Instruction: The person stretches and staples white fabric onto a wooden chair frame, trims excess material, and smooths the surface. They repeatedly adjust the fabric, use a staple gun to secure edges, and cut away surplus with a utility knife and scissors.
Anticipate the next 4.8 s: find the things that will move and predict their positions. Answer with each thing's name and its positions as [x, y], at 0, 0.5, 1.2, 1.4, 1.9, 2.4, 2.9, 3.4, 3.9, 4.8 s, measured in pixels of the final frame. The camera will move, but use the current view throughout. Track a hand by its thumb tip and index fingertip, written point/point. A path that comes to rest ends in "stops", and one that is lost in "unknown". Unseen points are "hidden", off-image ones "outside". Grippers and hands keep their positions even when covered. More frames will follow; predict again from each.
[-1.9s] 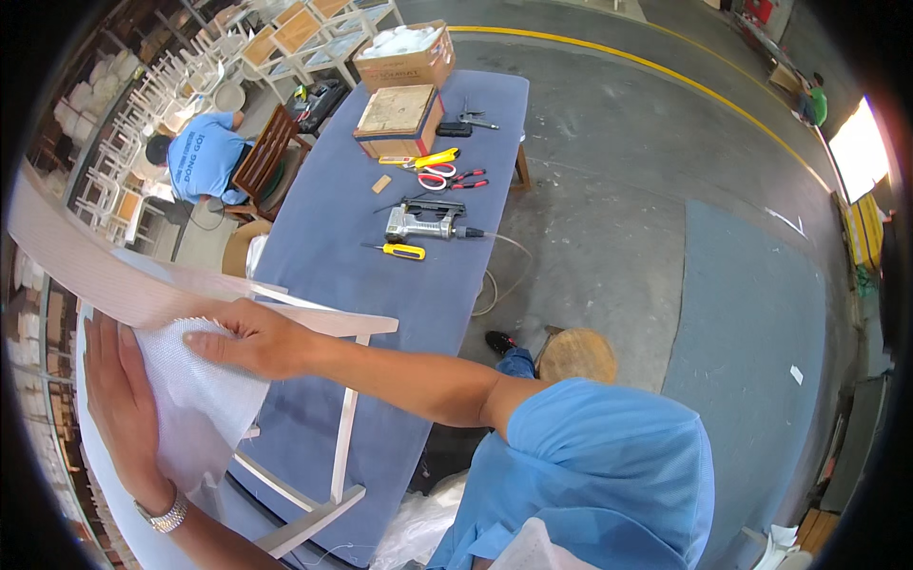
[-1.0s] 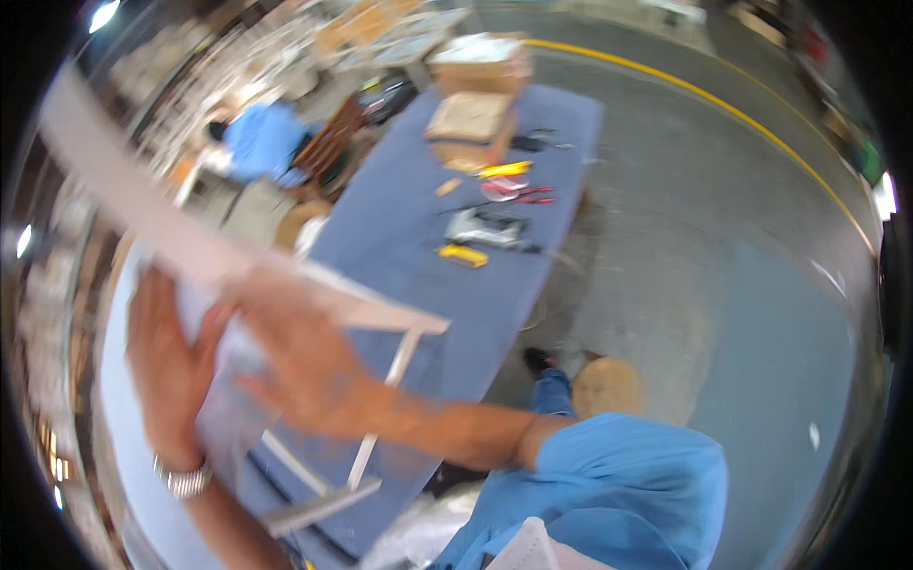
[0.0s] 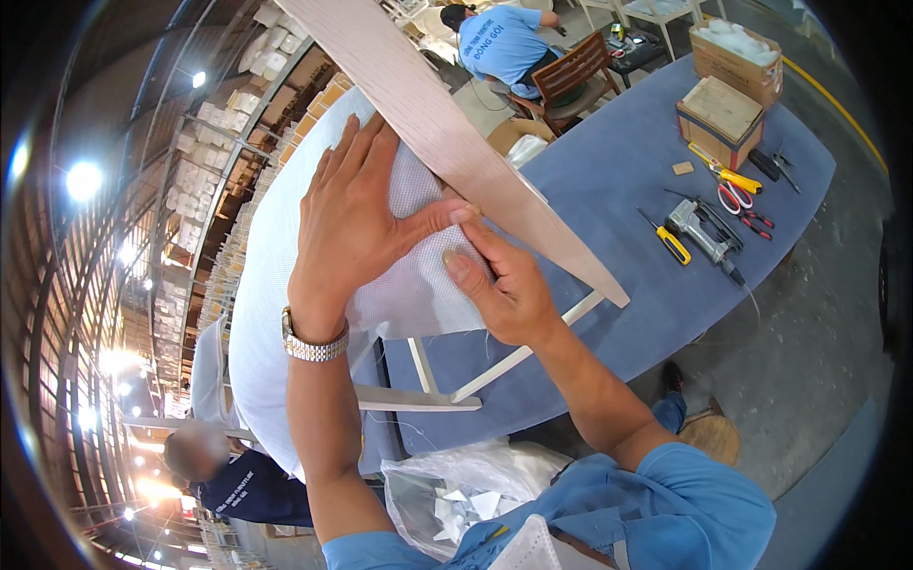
white seat fabric: [399, 271] [413, 271] [395, 215] [410, 234] [442, 253] [425, 243] [415, 252] [401, 273] [400, 274] [320, 291]
pneumatic staple gun: [700, 232] [700, 232] [700, 232] [700, 232] [700, 232] [700, 232] [700, 232] [700, 232] [700, 232] [683, 217]
left hand: [465, 214]/[397, 116] [481, 209]/[415, 131] [444, 255]/[381, 113] [455, 260]/[383, 151] [455, 220]/[395, 138] [459, 241]/[356, 162] [472, 278]/[354, 174] [465, 273]/[356, 178] [460, 240]/[362, 187] [464, 231]/[392, 146]
right hand: [448, 267]/[449, 211] [470, 266]/[456, 227] [467, 274]/[466, 259] [461, 278]/[458, 257] [475, 267]/[475, 245] [474, 280]/[471, 277] [476, 275]/[469, 255] [455, 269]/[453, 245] [449, 285]/[444, 279] [676, 218]/[679, 207]

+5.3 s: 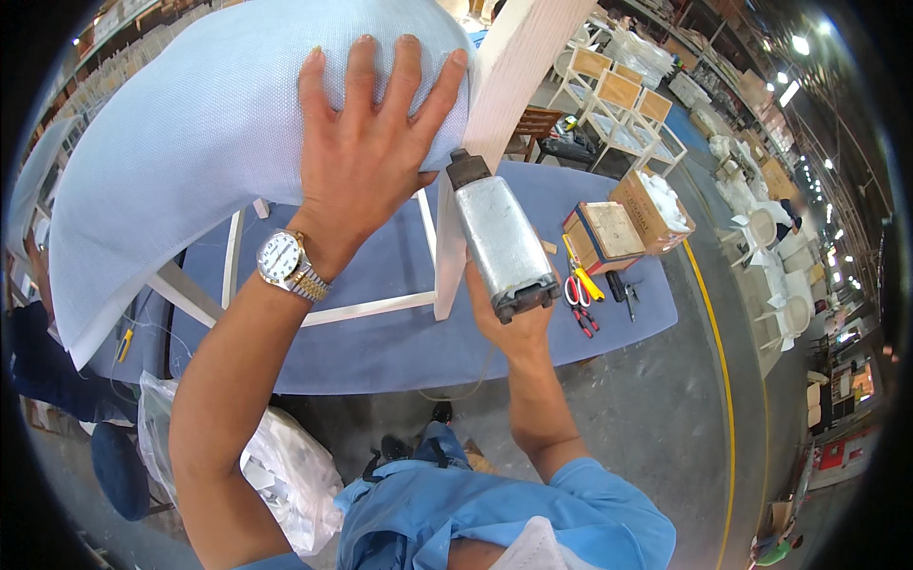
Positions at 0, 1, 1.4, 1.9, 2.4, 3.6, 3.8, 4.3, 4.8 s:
white seat fabric: [242, 128] [215, 120] [173, 152] [175, 157] [164, 152] [186, 118] [184, 120] [189, 119] [253, 113]
pneumatic staple gun: [499, 242] [440, 315] [393, 277] [398, 261] [396, 262] [391, 278] [380, 258] [378, 252] [568, 349]
left hand: [427, 168]/[463, 59] [414, 164]/[447, 62] [401, 162]/[437, 51] [416, 161]/[440, 49] [401, 153]/[439, 55] [394, 156]/[449, 47] [383, 153]/[445, 54] [385, 113]/[435, 60] [428, 160]/[445, 67]
right hand: [469, 269]/[488, 221] [434, 332]/[414, 289] [399, 274]/[386, 245] [402, 243]/[395, 213] [411, 234]/[393, 211] [407, 259]/[391, 232] [397, 240]/[380, 215] [399, 230]/[384, 211] [551, 338]/[535, 310]

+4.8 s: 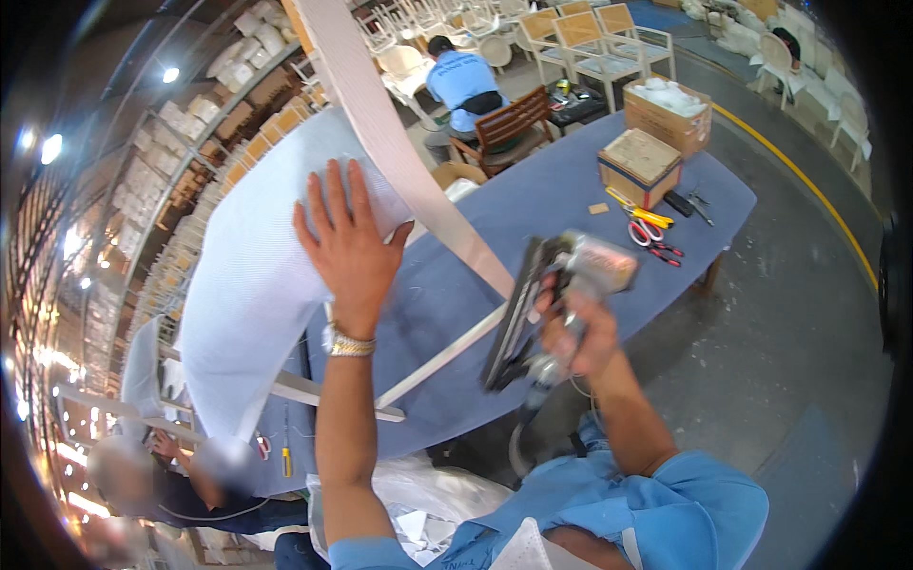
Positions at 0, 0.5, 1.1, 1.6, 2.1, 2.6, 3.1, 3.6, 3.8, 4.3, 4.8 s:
wooden chair frame: [414, 185] [414, 185] [414, 185] [414, 185] [414, 185] [414, 185] [359, 218] [440, 197] [458, 170] [498, 302] [516, 195]
white seat fabric: [271, 249] [271, 249] [271, 249] [271, 249] [271, 249] [271, 249] [316, 194] [300, 256] [297, 276] [341, 231] [350, 190]
pneumatic staple gun: [556, 299] [623, 272] [620, 264] stops
yellow-handled screwdriver: [549, 285] [549, 285] [562, 258] [295, 78] [329, 65] [581, 232] [609, 220] stops
left hand: [404, 221]/[356, 165] [350, 214]/[315, 172] [307, 149]/[288, 133] [279, 105]/[270, 110] [285, 102]/[276, 107] [291, 174]/[276, 160] [257, 284]/[234, 273] [268, 395]/[276, 379] [299, 412]/[305, 396] [488, 226]/[473, 214] [507, 257]/[486, 244]
right hand: [573, 296]/[548, 280] [620, 286]/[628, 264] [562, 262]/[566, 253] [315, 86]/[299, 67] [317, 86]/[307, 74] [571, 229]/[583, 226] [466, 201]/[454, 165] [412, 215]/[401, 176] [449, 171]/[446, 128] [400, 58]/[381, 68] [382, 105]/[372, 87]

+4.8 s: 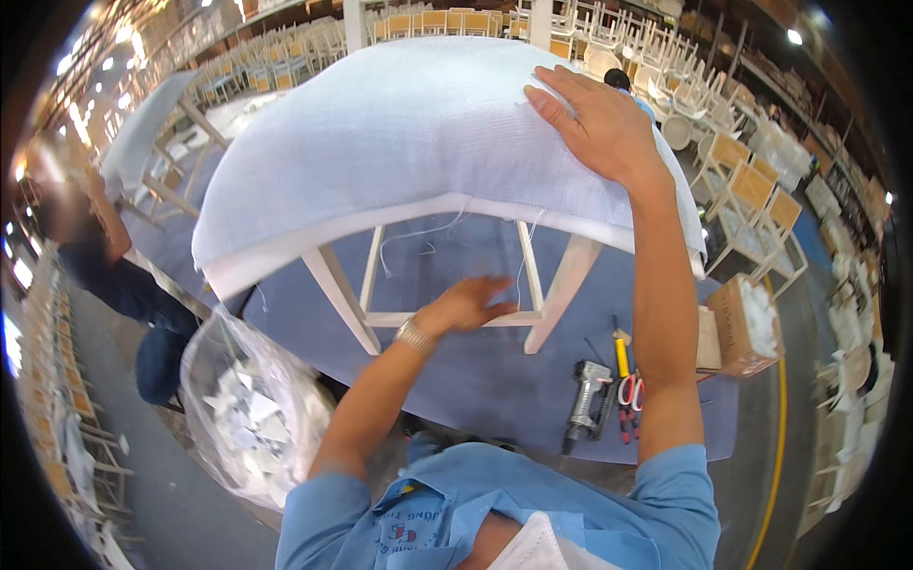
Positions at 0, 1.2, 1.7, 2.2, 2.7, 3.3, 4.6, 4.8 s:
wooden chair frame: [571, 271] [498, 212] [500, 239] [568, 247] [589, 268] [503, 210] stops
white seat fabric: [435, 142] [430, 143] [380, 149] [424, 145] [409, 167] [423, 152] [428, 141] [433, 142]
left hand: [512, 310]/[509, 282] [299, 252]/[302, 242] [335, 260]/[346, 253] [352, 261]/[376, 255] [349, 277]/[367, 267] [274, 64]/[287, 47] [411, 183]/[435, 110] [396, 160]/[438, 106]
right hand: [534, 99]/[545, 71] [601, 93]/[598, 83] outside [526, 208]/[505, 209] [485, 220]/[478, 208] [469, 212]/[447, 186] [439, 164]/[458, 148] [447, 189]/[443, 186]

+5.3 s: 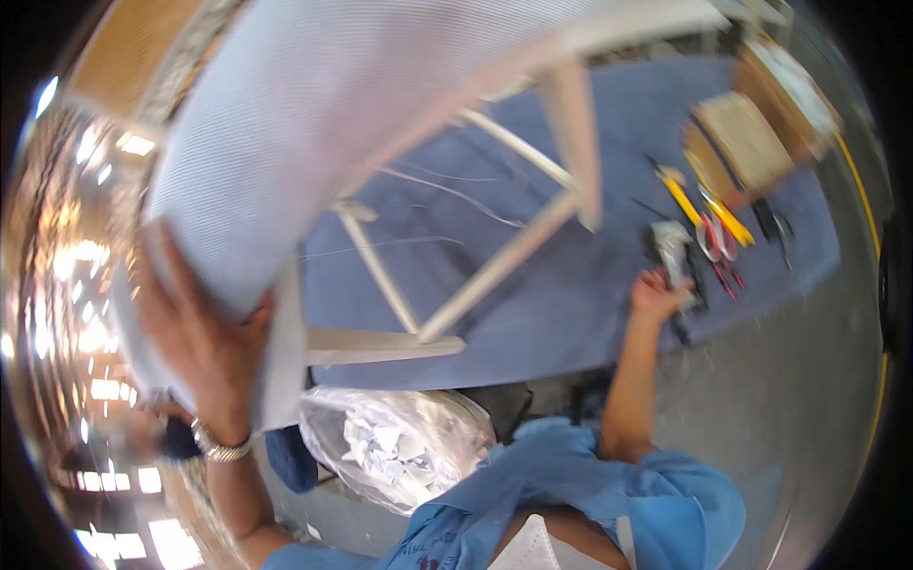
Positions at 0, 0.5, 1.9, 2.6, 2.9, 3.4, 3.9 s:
white seat fabric: [314, 114] [248, 226] [309, 117] [381, 57] [379, 31] [275, 136] [341, 89]
pneumatic staple gun: [673, 261] [639, 317] [615, 304] [669, 266] stops
left hand: [247, 284]/[164, 212] [261, 266]/[176, 200] [219, 285]/[160, 229] [270, 11]/outside [325, 11]/outside [580, 38]/outside [208, 46]/[214, 42]
right hand: [697, 283]/[673, 265] [658, 307]/[647, 281] [569, 291]/[583, 270] [456, 175]/[470, 107] [467, 77]/[468, 38] [498, 145]/[497, 112] [489, 123]/[478, 102]

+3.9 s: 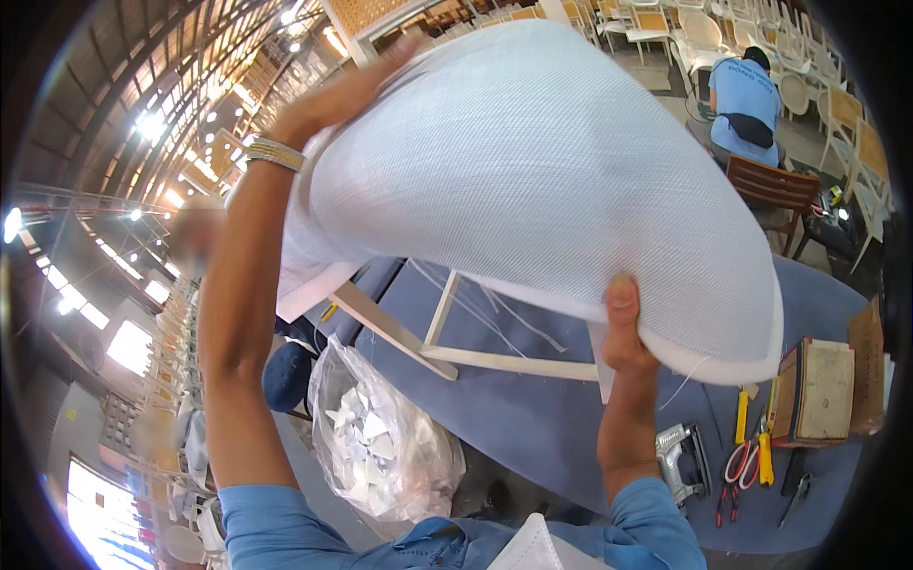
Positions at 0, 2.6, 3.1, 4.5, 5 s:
white seat fabric: [521, 178] hidden [552, 111] [396, 72] [473, 19]
pneumatic staple gun: [680, 460] [683, 469] [684, 464] [544, 71] [701, 487]
right hand: [613, 282]/[618, 258] [689, 470]/[675, 468] [692, 471]/[703, 444] [502, 95]/[502, 72] [698, 473]/[704, 469]

